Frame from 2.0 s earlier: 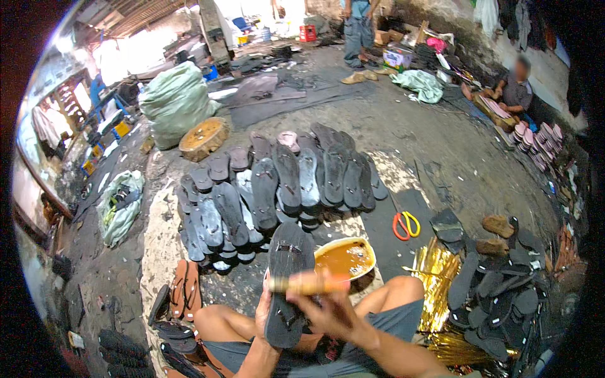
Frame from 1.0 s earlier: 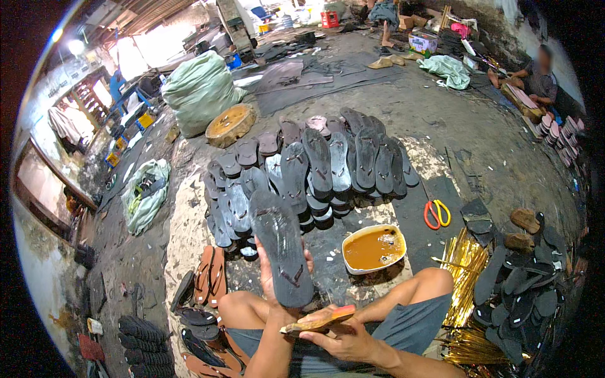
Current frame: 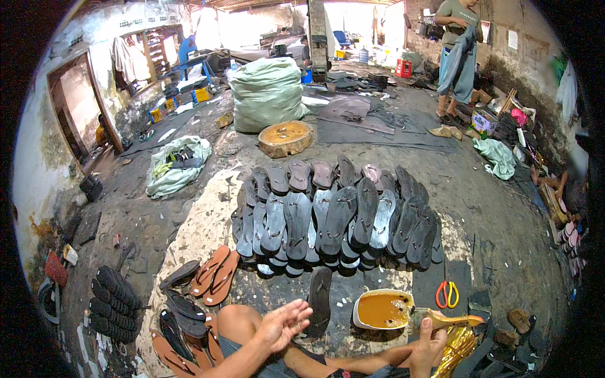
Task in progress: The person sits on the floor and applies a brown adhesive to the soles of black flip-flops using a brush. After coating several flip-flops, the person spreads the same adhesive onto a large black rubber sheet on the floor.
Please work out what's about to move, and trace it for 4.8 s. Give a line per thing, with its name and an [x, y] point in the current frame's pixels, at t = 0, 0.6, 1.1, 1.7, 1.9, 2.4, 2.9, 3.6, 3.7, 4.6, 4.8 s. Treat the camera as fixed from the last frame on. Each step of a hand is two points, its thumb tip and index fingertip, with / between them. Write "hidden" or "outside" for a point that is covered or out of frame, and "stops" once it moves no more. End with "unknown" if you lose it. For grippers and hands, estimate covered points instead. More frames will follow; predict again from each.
wooden-handled glue brush: [442, 320] [446, 330] [468, 333] [471, 322] [459, 308] [406, 297] [466, 284] [393, 299] [410, 283] [340, 350] [375, 288]
black-soled flip-flop: [319, 301] [302, 304] [300, 234] [279, 214] stops
brown flip-flop with black sole: [222, 278] [222, 278] [222, 278] [222, 278] [222, 279] [196, 303] [284, 306] [316, 329] [319, 333] [317, 306] [329, 320]
left hand: [294, 312]/[300, 302] [329, 284]/[311, 263] [261, 238]/[259, 221] [236, 252]/[227, 243] [212, 276]/[206, 277] [209, 324]/[183, 297] [257, 312]/[279, 304] [269, 327]/[291, 310] [276, 327]/[301, 311] [291, 302]/[318, 302] [299, 318]/[330, 322]
right hand: [427, 321]/[429, 315] [429, 328]/[432, 325] [457, 330]/[456, 326] [462, 317]/[463, 314] [444, 306]/[447, 299] [399, 303]/[402, 296] [455, 284]/[453, 278] [380, 298]/[384, 289] [391, 290]/[394, 279] [316, 349]/[323, 338] [353, 304]/[362, 297]

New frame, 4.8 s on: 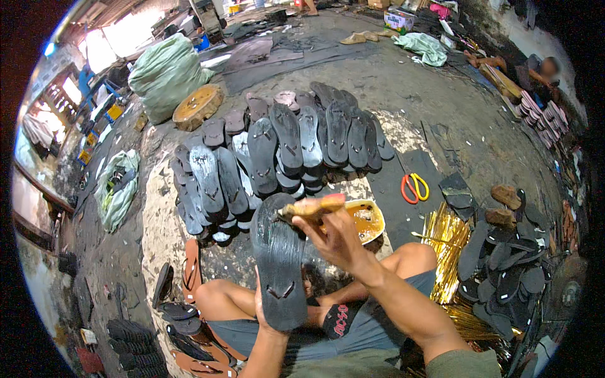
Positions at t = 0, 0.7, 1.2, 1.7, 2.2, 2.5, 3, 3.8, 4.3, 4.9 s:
wooden-handled glue brush: [312, 207] [409, 219] [442, 211] [359, 213] [404, 205] [397, 161] [323, 184] [349, 196] [343, 206] [346, 206]
brown flip-flop with black sole: [280, 261] [247, 197] [233, 159] stops
brown flip-flop with black sole: [191, 269] [191, 269] [200, 271] [149, 305] [204, 300] [243, 249] [301, 271] [305, 227] [309, 223] [310, 216]
left hand: [258, 271]/[289, 262] [253, 237]/[249, 225] [185, 241]/[183, 242] [133, 312]/[136, 297] [207, 317]/[192, 302] [211, 264]/[237, 243] [269, 273]/[288, 250] [263, 270]/[267, 251] [298, 271]/[293, 270] [296, 274]/[294, 263]
right hand: [295, 234]/[302, 222] [390, 225]/[394, 217] [436, 206]/[435, 202] [357, 222]/[361, 214] [410, 202]/[409, 196] [380, 162]/[381, 154] [307, 207]/[311, 193] [337, 203]/[331, 201] [330, 209]/[330, 211] [334, 209]/[330, 204]

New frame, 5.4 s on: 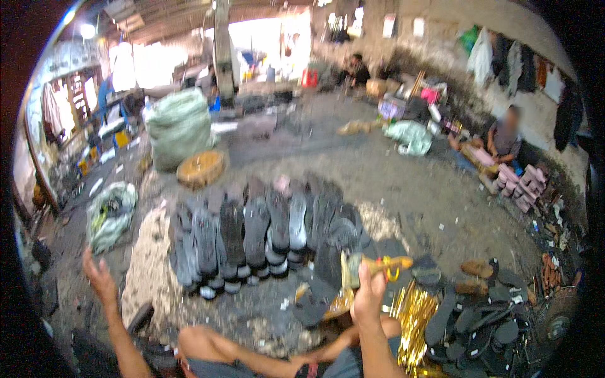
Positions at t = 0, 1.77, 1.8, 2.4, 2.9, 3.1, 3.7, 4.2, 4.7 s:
wooden-handled glue brush: [376, 266] [293, 266] [284, 269] [291, 345] [287, 334] [353, 286] [398, 290] [391, 276] [340, 285]
brown flip-flop with black sole: [326, 274] [263, 325] [262, 325] [245, 298] [259, 308] [267, 320] [308, 208] stops
brown flip-flop with black sole: [140, 318] [140, 318] [140, 318] [140, 318] [140, 318] [140, 318] [140, 318] [135, 324] [152, 303]
left hand: [99, 256]/[86, 246] [231, 333]/[243, 315] [233, 334]/[245, 316] [227, 304]/[237, 290] [238, 314]/[265, 311] [247, 333]/[270, 334] [299, 238]/[293, 232] [154, 298]/[145, 291] [142, 297]/[138, 285]
right hand: [365, 267]/[362, 265] [279, 280]/[281, 269] [272, 282]/[274, 269] [269, 363]/[268, 349] [272, 354]/[272, 340] [338, 295]/[338, 291] [384, 295]/[385, 293] [381, 275]/[389, 276] [334, 293]/[338, 287]

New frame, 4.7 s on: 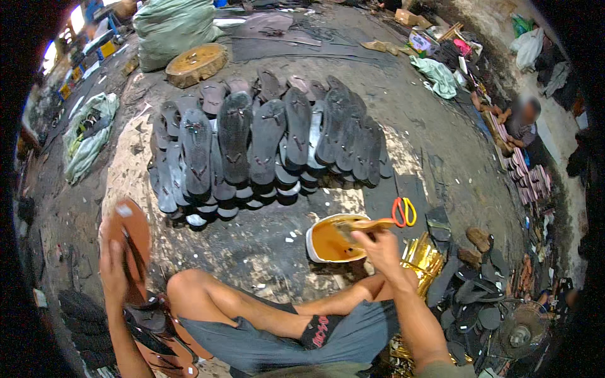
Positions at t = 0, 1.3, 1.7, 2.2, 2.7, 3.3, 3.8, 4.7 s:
wooden-handled glue brush: [364, 226] [352, 238] [379, 209] [319, 310] [312, 301] [407, 240] [437, 238] [418, 228]
brown flip-flop with black sole: [130, 248] [296, 293] [283, 293] [269, 244] [266, 248] [222, 178] [180, 112] [187, 100]
black flip-flop: hidden hidden hidden [143, 308] [143, 308] [143, 308] [143, 308] [157, 306]
left hand: [115, 248]/[110, 227] [271, 286]/[289, 262] [239, 288]/[264, 262] [241, 237]/[258, 217] [236, 244]/[269, 243] [211, 230]/[204, 203] [183, 99]/[181, 98] [137, 287]/[131, 276]
right hand: [357, 235]/[359, 227] [318, 257]/[324, 235] [358, 218]/[354, 209] [295, 334]/[297, 318] [298, 325]/[295, 312] [392, 245]/[390, 239] [419, 242]/[417, 239] [409, 234]/[405, 235]

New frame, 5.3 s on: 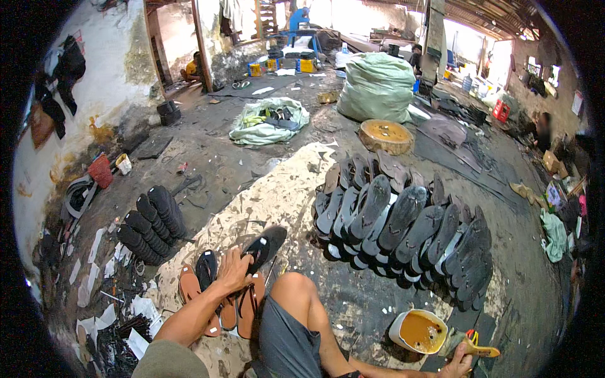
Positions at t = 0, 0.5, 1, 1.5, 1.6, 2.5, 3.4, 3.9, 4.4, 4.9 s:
wooden-handled glue brush: [470, 348] [441, 336] [435, 332] [436, 341] [466, 345] [447, 320] [425, 306] [457, 345] [470, 360] [468, 354]
black flip-flop: [206, 268] [228, 283] [253, 299] [272, 278] [298, 282] [389, 331] [399, 325] [367, 310] [374, 185] [364, 165]
left hand: [255, 276]/[248, 261] [219, 284]/[225, 276] [247, 291]/[249, 288] [255, 282]/[265, 270] [282, 277]/[299, 281] [361, 313]/[376, 304] [380, 305]/[396, 306] [346, 305]/[361, 316] [348, 209]/[346, 198] [345, 179]/[347, 175]
right hand: [465, 347]/[460, 350] [429, 339]/[433, 335] [427, 334]/[430, 333] [443, 351]/[446, 346] [462, 350]/[469, 346] [440, 314]/[439, 310] [401, 314]/[414, 309] [436, 343]/[437, 335] [461, 355]/[462, 352] [465, 357]/[467, 359]

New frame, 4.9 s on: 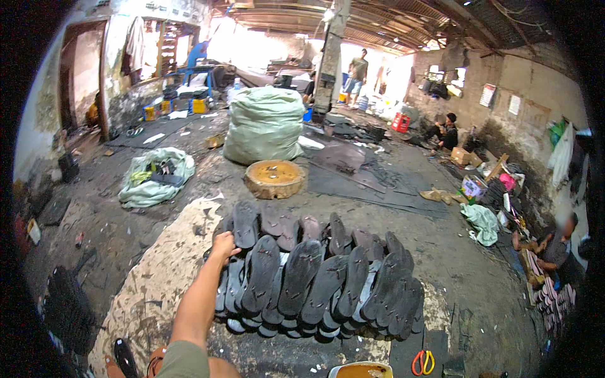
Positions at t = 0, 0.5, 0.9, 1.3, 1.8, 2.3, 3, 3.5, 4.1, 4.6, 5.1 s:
wooden-handled glue brush: outside outside outside [370, 373] outside outside [364, 376] outside outside outside outside
brown flip-flop with black sole: [191, 350] [191, 350] [165, 362] outside [210, 374] outside outside outside outside [328, 244] [302, 240]
left hand: [231, 240]/[233, 234] outside/[170, 364] [149, 358]/[140, 352] outside outside/[200, 363] outside outside/[296, 376] outside/[307, 367] outside [316, 261]/[315, 252] [196, 313]/[193, 303]
right hand: outside outside outside outside/[370, 372] outside outside outside outside outside outside outside

